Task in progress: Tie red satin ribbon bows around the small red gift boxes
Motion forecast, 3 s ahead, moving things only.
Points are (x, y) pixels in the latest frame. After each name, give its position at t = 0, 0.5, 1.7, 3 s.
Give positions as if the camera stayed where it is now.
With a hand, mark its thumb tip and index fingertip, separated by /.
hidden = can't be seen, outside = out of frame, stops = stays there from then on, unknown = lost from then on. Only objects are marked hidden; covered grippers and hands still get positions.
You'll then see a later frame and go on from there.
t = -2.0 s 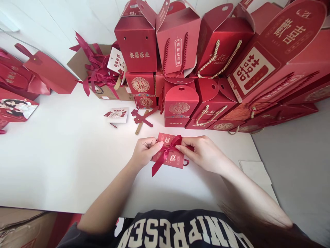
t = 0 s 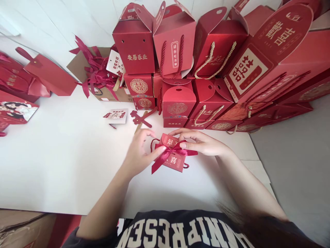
small red gift box with gold characters: (172, 152) (169, 148) (172, 147) (171, 145)
left hand: (161, 148)/(156, 140) (159, 147)/(157, 156) (157, 136)/(153, 133) (158, 141)/(150, 151)
right hand: (180, 145)/(180, 150) (178, 147)/(180, 156) (182, 131)/(183, 134) (181, 138)/(193, 144)

